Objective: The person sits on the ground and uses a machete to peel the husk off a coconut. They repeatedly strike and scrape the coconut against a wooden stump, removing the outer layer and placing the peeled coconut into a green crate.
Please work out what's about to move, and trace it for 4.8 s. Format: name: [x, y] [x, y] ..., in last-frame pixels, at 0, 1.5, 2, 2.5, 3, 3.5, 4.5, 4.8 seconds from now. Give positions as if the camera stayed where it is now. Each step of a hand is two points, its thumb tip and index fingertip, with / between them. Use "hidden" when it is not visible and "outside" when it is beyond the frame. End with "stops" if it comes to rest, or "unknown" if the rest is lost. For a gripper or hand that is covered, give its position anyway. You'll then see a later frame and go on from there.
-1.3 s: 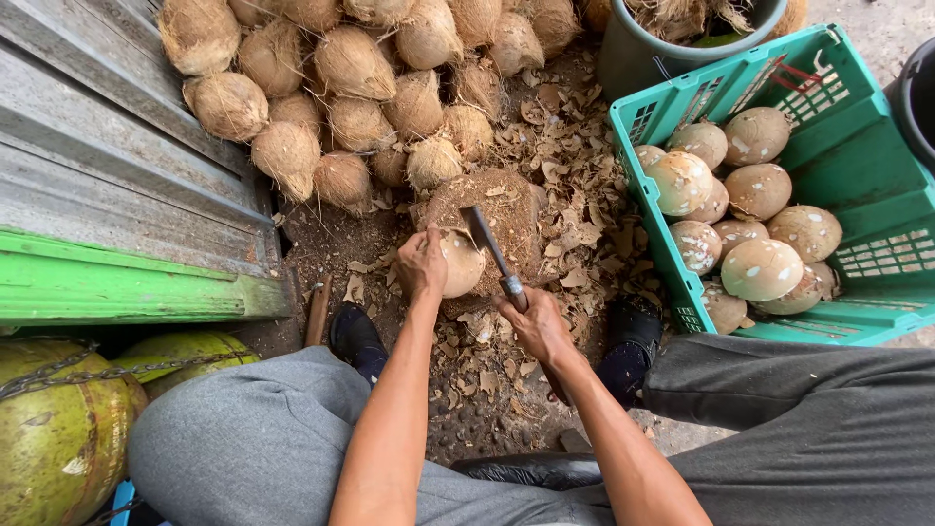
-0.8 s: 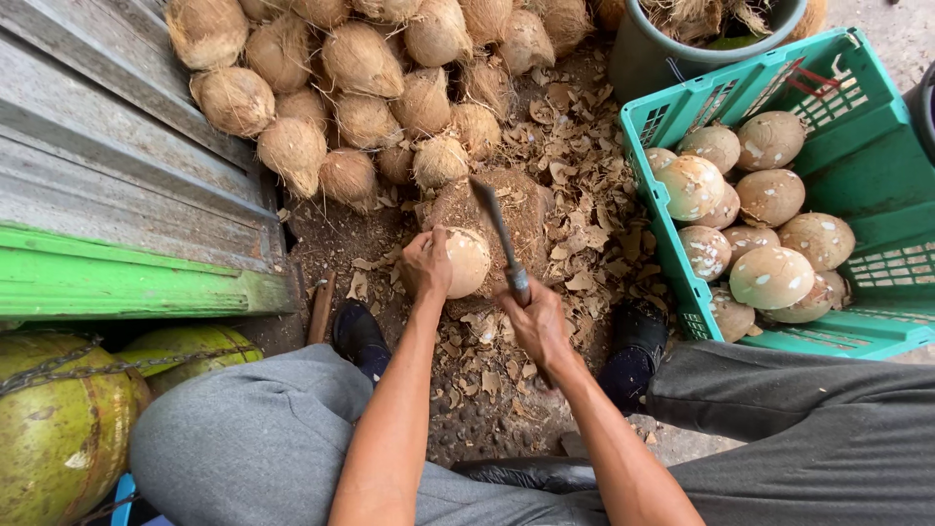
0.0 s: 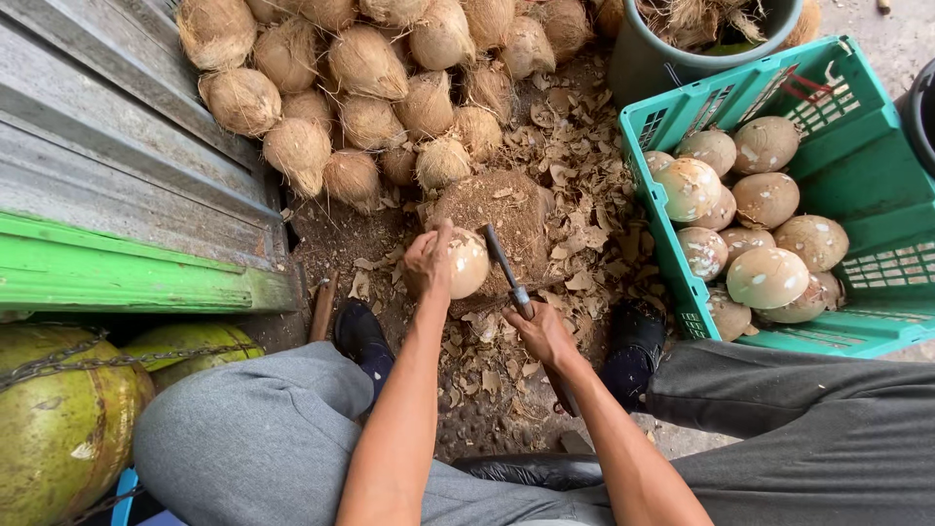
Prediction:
machete with wooden handle: [519, 297] [509, 288] [515, 287] [509, 284] [527, 280] [527, 295] [518, 287] [513, 285]
right hand: [505, 312]/[519, 326] [508, 299]/[512, 315] [513, 299]/[515, 313] [500, 294]/[514, 314] [505, 289]/[521, 315] [505, 292]/[512, 314] [511, 293]/[519, 310] [502, 289]/[516, 307]

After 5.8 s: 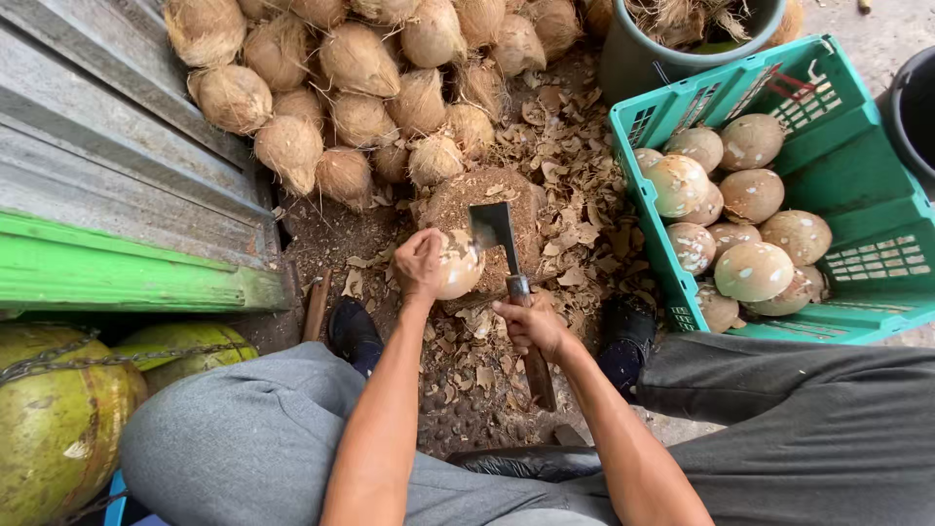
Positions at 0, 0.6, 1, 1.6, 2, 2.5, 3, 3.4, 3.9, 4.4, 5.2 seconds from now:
machete with wooden handle: [517, 286] [509, 283] [501, 289] [510, 288] [502, 288] [505, 296] [503, 291] [506, 286] [498, 296] [499, 301] [506, 290]
left hand: [439, 237]/[439, 239] [430, 232]/[436, 238] [437, 239]/[433, 240] [432, 238]/[440, 241] [436, 234]/[436, 241] [432, 234]/[434, 237] [425, 241]/[426, 242] [453, 242]/[431, 236] [425, 232]/[427, 244] [433, 236]/[424, 253] [450, 226]/[425, 234]
right hand: [495, 308]/[509, 323] [487, 294]/[505, 314] [495, 299]/[503, 316] [493, 297]/[507, 317] [488, 291]/[504, 315] [494, 306]/[506, 321] [492, 310]/[500, 322] [492, 307]/[510, 319] [487, 305]/[501, 323] [490, 311]/[501, 328] [491, 300]/[496, 321]

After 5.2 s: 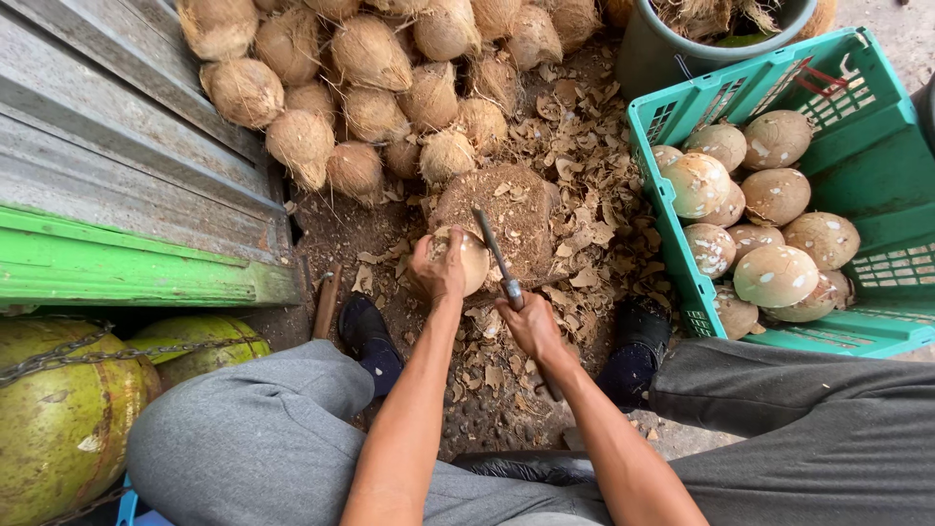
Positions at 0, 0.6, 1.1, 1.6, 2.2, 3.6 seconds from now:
machete with wooden handle: [511, 289] [522, 293] [511, 281] [513, 285] [523, 271] [527, 273]
left hand: [456, 224]/[430, 231] [450, 233]/[425, 246] [432, 221]/[434, 238] stops
right hand: [496, 300]/[501, 321] [510, 310]/[534, 324] [494, 295]/[516, 316] [500, 291]/[516, 314] [501, 281]/[517, 304] [509, 290]/[520, 309]

